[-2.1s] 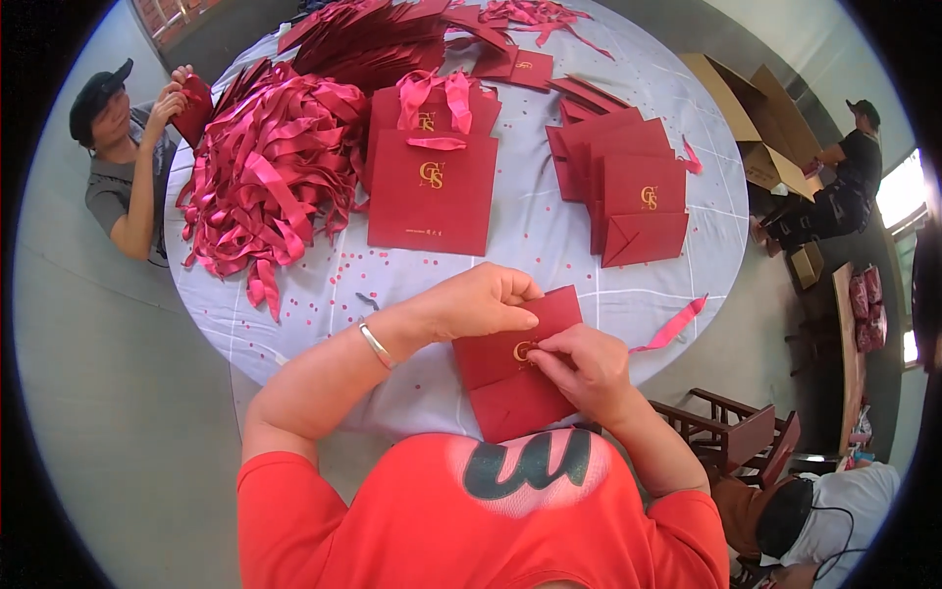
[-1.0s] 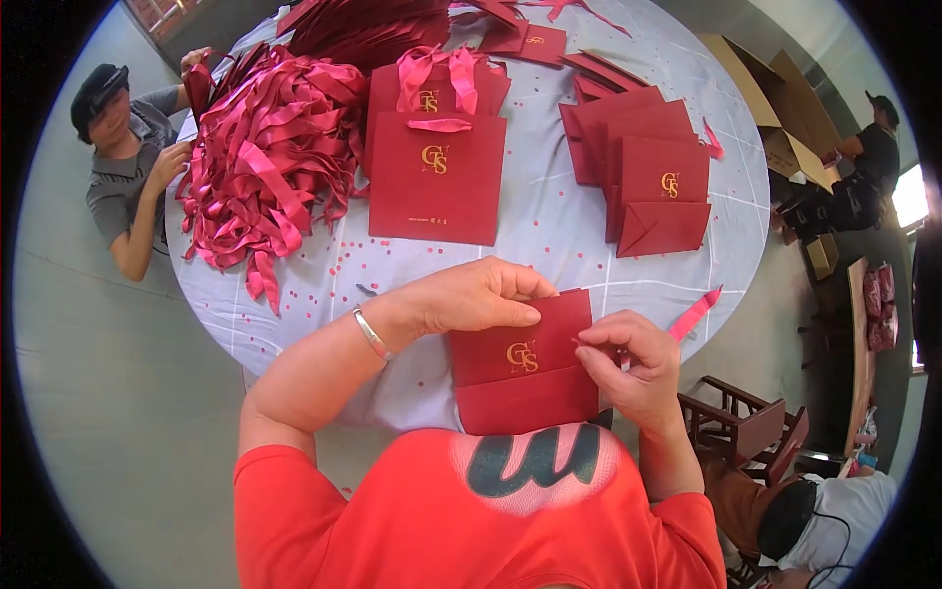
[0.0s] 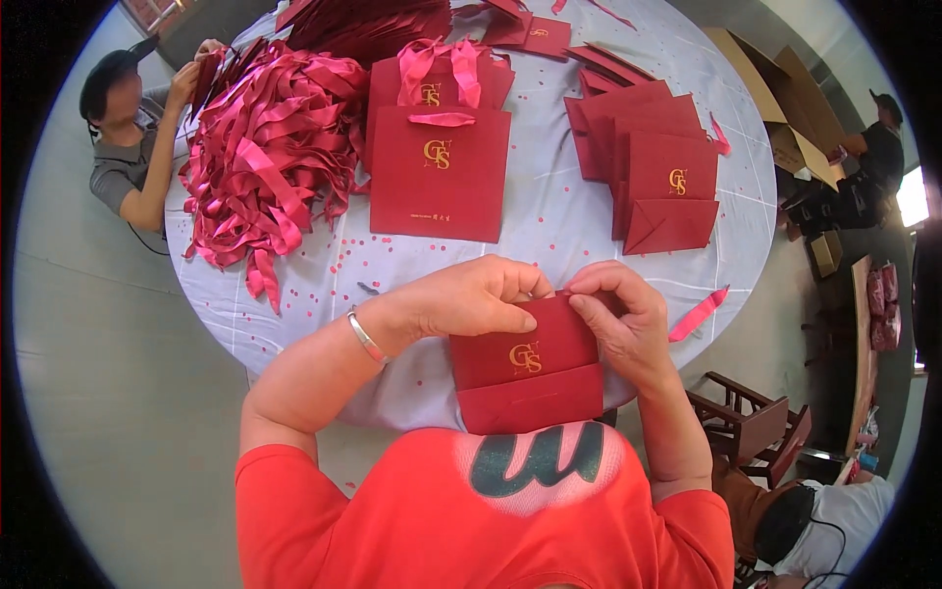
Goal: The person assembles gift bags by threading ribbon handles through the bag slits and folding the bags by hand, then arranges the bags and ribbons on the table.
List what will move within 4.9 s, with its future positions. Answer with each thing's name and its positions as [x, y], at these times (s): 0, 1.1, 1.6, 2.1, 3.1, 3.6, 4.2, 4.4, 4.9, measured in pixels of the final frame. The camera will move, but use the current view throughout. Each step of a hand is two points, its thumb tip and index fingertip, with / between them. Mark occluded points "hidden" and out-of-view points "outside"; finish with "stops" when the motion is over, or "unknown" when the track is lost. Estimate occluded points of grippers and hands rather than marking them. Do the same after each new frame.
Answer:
pink satin ribbon: [676, 336] [670, 329] [679, 339] [674, 342] [689, 333] [625, 348] [601, 348] [589, 357] [593, 358]
left hand: [534, 330]/[554, 320] [530, 335]/[561, 322] [539, 324]/[552, 321] [541, 322]/[553, 310] [533, 322]/[546, 301] [546, 326]/[539, 300] [549, 335]/[541, 317] [546, 330]/[535, 313] [553, 331]/[544, 308]
right hand: [573, 303]/[580, 290] [572, 296]/[574, 290] [582, 301]/[593, 294] [569, 324]/[578, 317] [555, 314]/[560, 313] [570, 284]/[562, 270] [549, 263]/[551, 251] [556, 223]/[559, 214] [572, 268]/[587, 283]

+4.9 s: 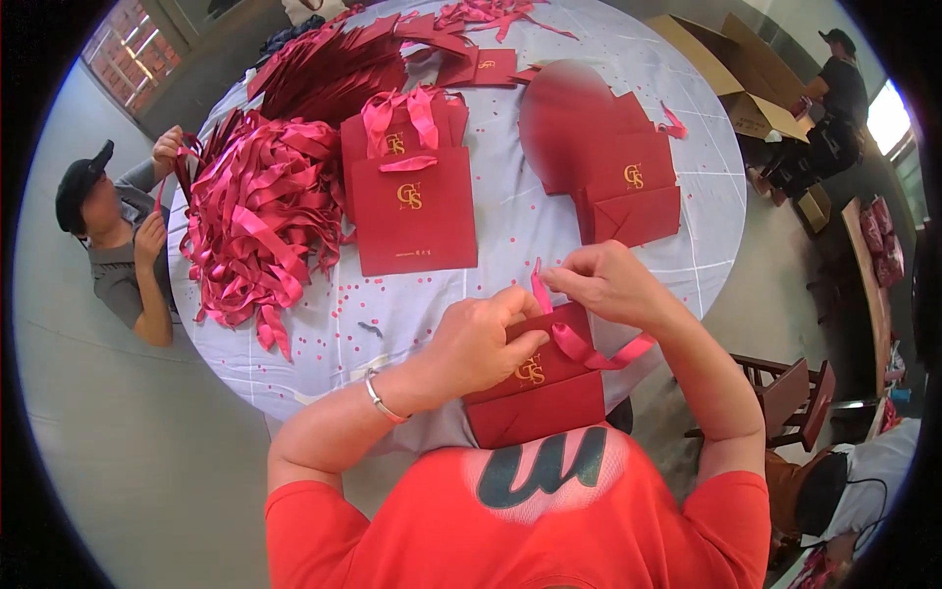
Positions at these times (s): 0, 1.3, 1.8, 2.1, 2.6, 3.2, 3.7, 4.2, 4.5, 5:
pink satin ribbon: [586, 355] [602, 352] [602, 312] [596, 327] [582, 343] [593, 343] [593, 343] [553, 295] [584, 336] [575, 341]
left hand: [542, 336]/[529, 317] [537, 314]/[516, 314] [539, 314]/[514, 312] [537, 317]/[524, 313] [500, 319]/[520, 301] [507, 347]/[524, 342] [511, 344]/[525, 337] [519, 337]/[516, 336] [527, 344]/[515, 341] [526, 351]/[518, 335]
right hand: [549, 276]/[567, 288] [644, 372]/[639, 351] [688, 343]/[686, 299] [670, 267]/[657, 271] [561, 307]/[556, 298] [574, 307]/[568, 297] [574, 310]/[569, 300] [563, 328]/[553, 303] [556, 337]/[556, 321] [546, 339]/[541, 328]

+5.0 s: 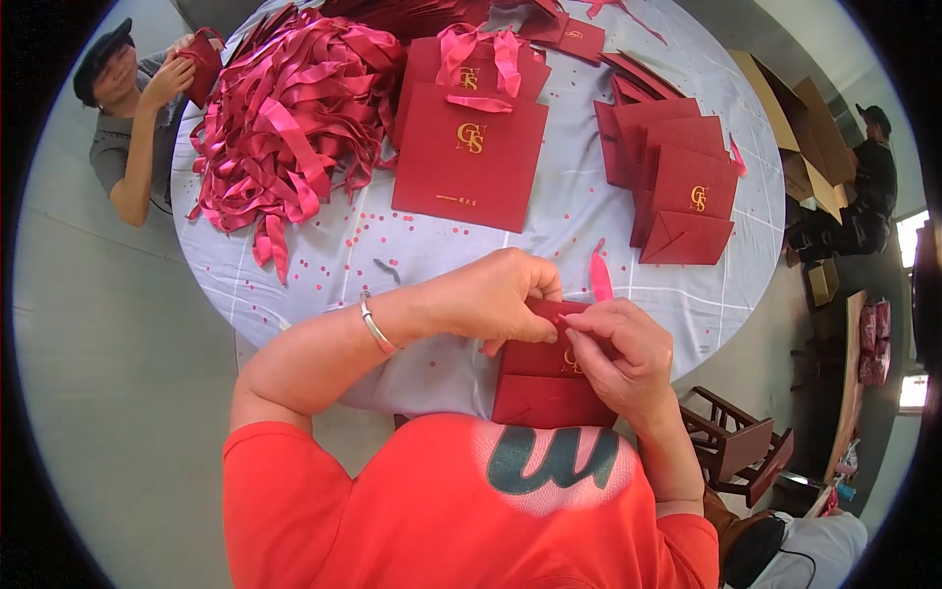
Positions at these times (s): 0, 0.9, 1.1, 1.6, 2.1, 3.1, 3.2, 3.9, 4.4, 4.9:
small red gift bag with gold logo: [558, 365] [557, 370] [557, 369] [571, 375] stops
pink satin ribbon: [606, 343] [596, 271] [593, 272] [625, 383] [582, 386] [582, 358] stops
left hand: [551, 338]/[544, 318] [537, 313]/[543, 313] [532, 314]/[540, 316] [541, 330]/[545, 308] [537, 337]/[538, 312] [546, 337]/[550, 312] [546, 336]/[550, 312] [545, 334]/[552, 308] [545, 335]/[556, 310] [550, 340]/[565, 319]
right hand: [576, 332]/[577, 319] [557, 322]/[556, 319] [553, 322]/[557, 315] [559, 308]/[547, 298] [552, 287]/[551, 261] [592, 260]/[603, 270] [590, 260]/[600, 269] [566, 247]/[589, 255] [574, 247]/[586, 253] [580, 234]/[585, 243]

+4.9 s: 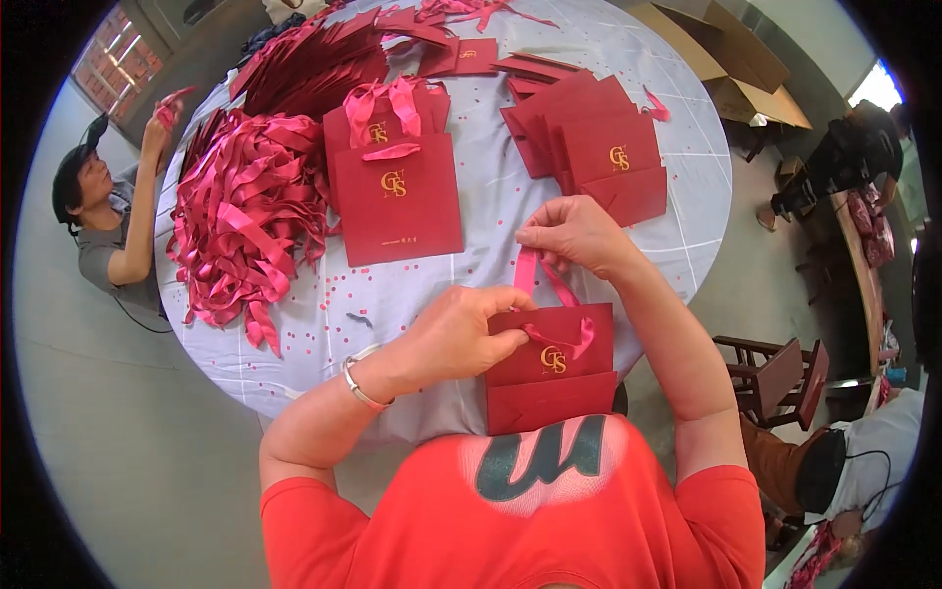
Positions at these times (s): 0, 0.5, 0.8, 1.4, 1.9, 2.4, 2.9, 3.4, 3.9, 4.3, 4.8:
small red gift bag with gold logo: [551, 368] [556, 364] [555, 363] [556, 360] [558, 371] [553, 369] [553, 369] [554, 367] [552, 366] [553, 366] [549, 334]
pink satin ribbon: [562, 346] [545, 318] [544, 317] [547, 314] [555, 322] [554, 322] [529, 323] [539, 326] [551, 322] [547, 321] [536, 282]
left hand: [518, 337]/[527, 314] [516, 339]/[526, 314] [515, 336]/[527, 313] [517, 327]/[524, 315] [521, 332]/[527, 313] [520, 334]/[527, 316] [516, 327]/[519, 311] [515, 332]/[520, 313] [514, 330]/[525, 312] [514, 331]/[527, 311] [502, 294]/[506, 282]
right hand: [518, 234]/[527, 240] [516, 213]/[528, 209] [514, 209]/[526, 205] [635, 318]/[641, 319] [544, 229]/[554, 223] [539, 223]/[549, 221] [543, 333]/[543, 315] [554, 310]/[558, 298] [550, 270]/[575, 271] [557, 251]/[569, 264] [640, 348]/[648, 338]

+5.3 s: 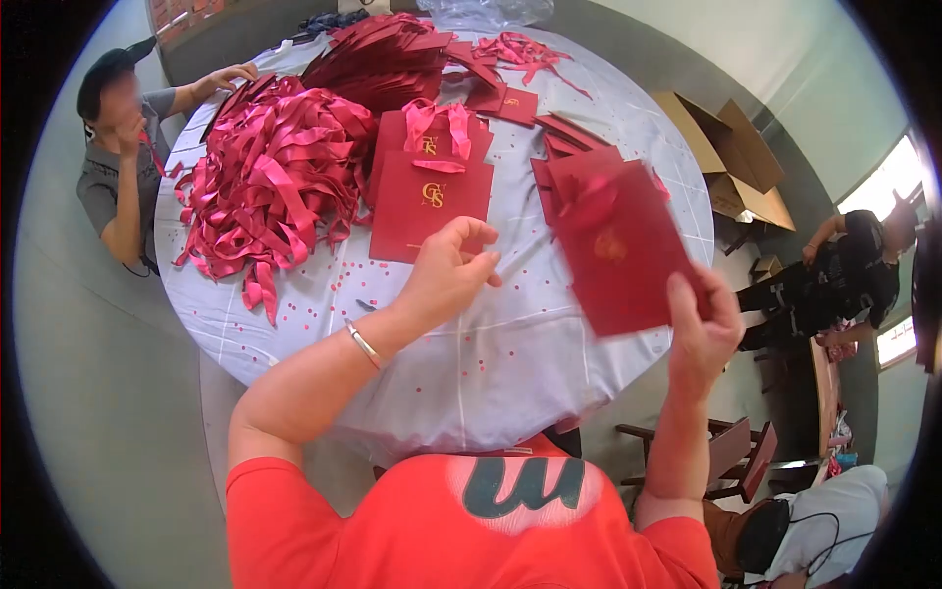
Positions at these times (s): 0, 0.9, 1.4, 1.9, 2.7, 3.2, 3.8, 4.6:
small red gift bag with gold logo: [626, 250] [515, 350] [524, 348] [523, 347] [517, 355] stops
pink satin ribbon: [596, 199] [524, 258] [530, 254] [528, 250] [521, 248] [521, 248] [534, 261] [534, 260]
pink satin ribbon: [661, 187] [661, 187] [658, 192] [659, 195] [534, 316] [543, 348] [596, 326] [601, 324]
left hand: [497, 258]/[497, 244] [485, 297]/[473, 293] [484, 314]/[472, 307] [484, 314]/[472, 306] [528, 288]/[526, 301] [537, 323]/[528, 334] [508, 309]/[514, 301] [516, 313]/[522, 313]
right hand: [672, 279]/[685, 260] [522, 383]/[540, 340] [662, 189]/[669, 196] [670, 192]/[669, 194] [545, 317]/[547, 310] [534, 311]/[530, 300] [530, 361]/[530, 348] [525, 363]/[526, 352]

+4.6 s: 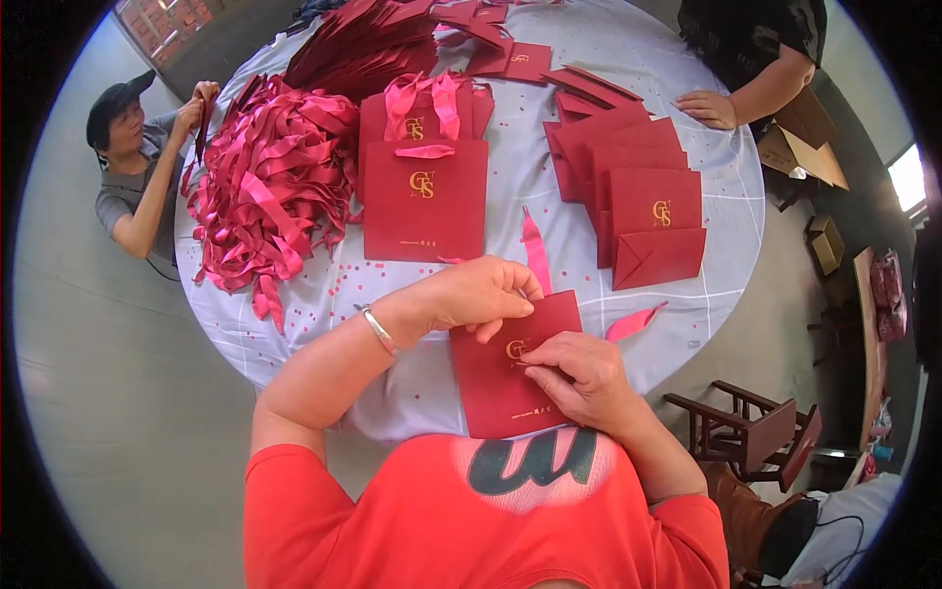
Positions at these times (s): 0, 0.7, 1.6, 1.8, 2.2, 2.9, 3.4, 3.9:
pink satin ribbon: [617, 331] [602, 322] [600, 331] [601, 331] [603, 335] [610, 311] stops
right hand: [533, 368]/[532, 358] [535, 381]/[533, 368] [534, 381]/[533, 369] [532, 381]/[532, 371] [537, 379]/[535, 368] [566, 331]/[566, 324] [563, 331]/[566, 322] [554, 324]/[561, 317]

